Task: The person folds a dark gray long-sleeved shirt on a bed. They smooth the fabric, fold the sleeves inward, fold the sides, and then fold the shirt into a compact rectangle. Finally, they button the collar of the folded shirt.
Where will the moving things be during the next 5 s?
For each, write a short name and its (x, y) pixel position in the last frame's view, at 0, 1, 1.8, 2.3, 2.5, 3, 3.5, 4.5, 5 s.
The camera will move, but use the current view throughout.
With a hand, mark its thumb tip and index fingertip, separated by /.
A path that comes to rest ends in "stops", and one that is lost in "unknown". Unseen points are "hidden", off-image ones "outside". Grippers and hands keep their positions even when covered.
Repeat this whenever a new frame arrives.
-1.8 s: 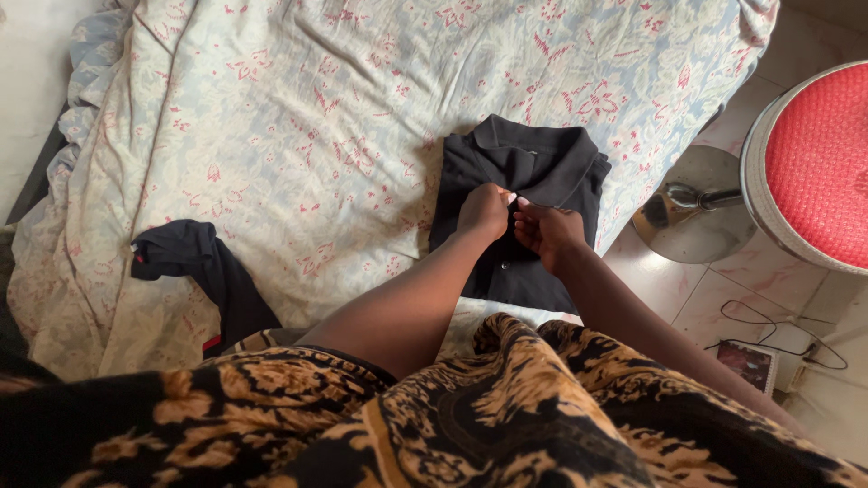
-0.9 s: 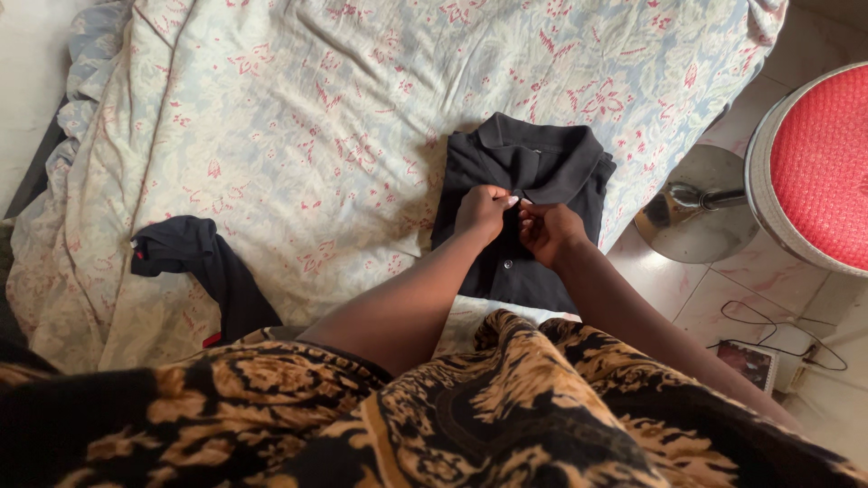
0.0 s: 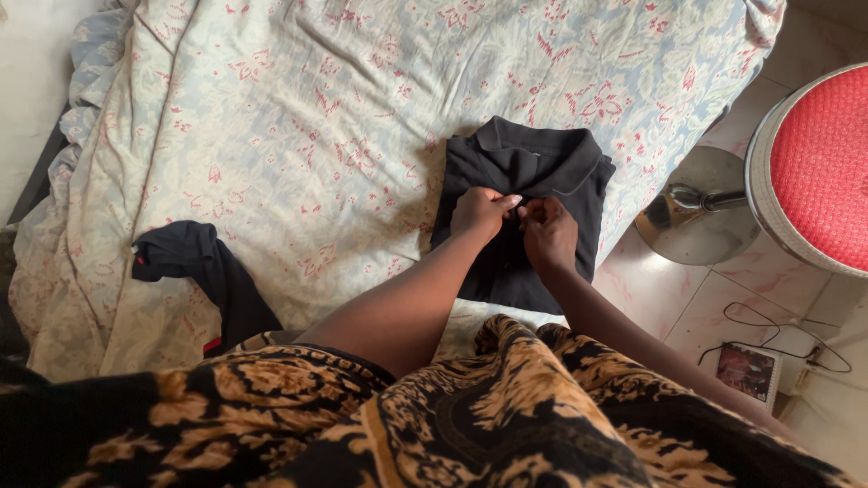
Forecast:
left hand: (519, 197)/(507, 210) (503, 184)/(502, 191) (500, 184)/(496, 182) (505, 204)/(488, 198) (505, 206)/(491, 204) (467, 171)/(467, 161) (457, 151)/(443, 153) (441, 136)/(432, 146) (459, 182)/(445, 200)
right hand: (521, 209)/(529, 214) (518, 186)/(546, 164) (521, 213)/(533, 194) (527, 210)/(538, 202) (528, 205)/(542, 193) (571, 201)/(578, 200) (591, 178)/(599, 186) (584, 243)/(582, 244) (571, 265)/(567, 275)

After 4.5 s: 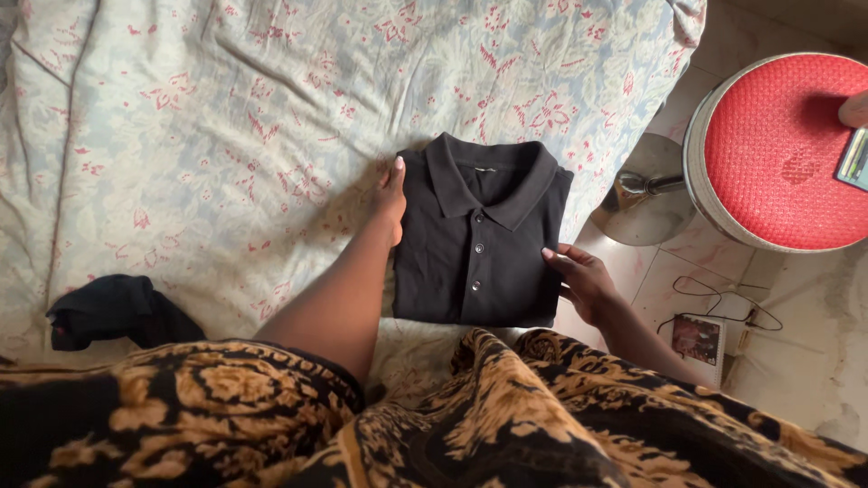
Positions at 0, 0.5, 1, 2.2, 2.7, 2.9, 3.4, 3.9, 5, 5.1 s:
dark gray collared shirt: (481, 233) (484, 227) (487, 220) (480, 243) (477, 253) (479, 257) (480, 257) (484, 260) stops
left hand: (399, 160)/(392, 168) (422, 203)/(410, 220) (431, 260)/(404, 257) (397, 250)/(389, 253) (400, 203)/(411, 219) (415, 192)/(404, 208) (409, 180)/(382, 199) (422, 192)/(405, 199) (407, 214)/(429, 227) (423, 243)/(438, 256)
right hand: (548, 253)/(546, 253) (538, 275)/(536, 284) (543, 281)/(541, 283) (548, 284)/(554, 288) (568, 230)/(555, 239) (565, 217)/(551, 231) (565, 215)/(557, 215) (558, 233)/(561, 252) (566, 253)/(546, 261) (547, 276)/(531, 283)

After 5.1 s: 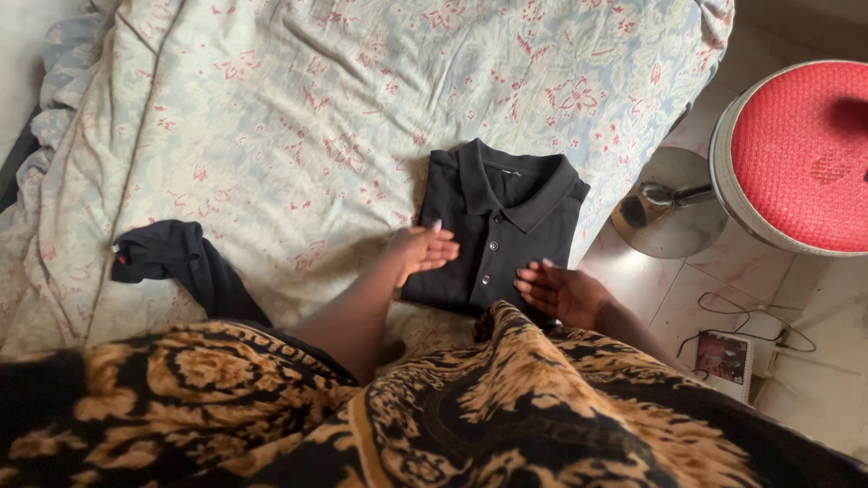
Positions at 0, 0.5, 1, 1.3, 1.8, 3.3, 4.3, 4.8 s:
dark gray collared shirt: (494, 235) (494, 235) (506, 240) (508, 248) (505, 259) (504, 267) (498, 270) (499, 273)
left hand: (432, 219)/(447, 234) (463, 221)/(470, 230) (437, 270)/(422, 275) (425, 249)/(424, 249) (407, 282)/(398, 272) (501, 201)/(461, 176) (457, 178)/(462, 191) (430, 179)/(413, 193)
right hand: (554, 261)/(538, 268) (559, 253)/(550, 254) (566, 286)/(563, 290) (566, 279)/(560, 284) (574, 305)/(575, 309) (548, 214)/(551, 231) (567, 218)/(579, 214) (566, 214)/(574, 206)

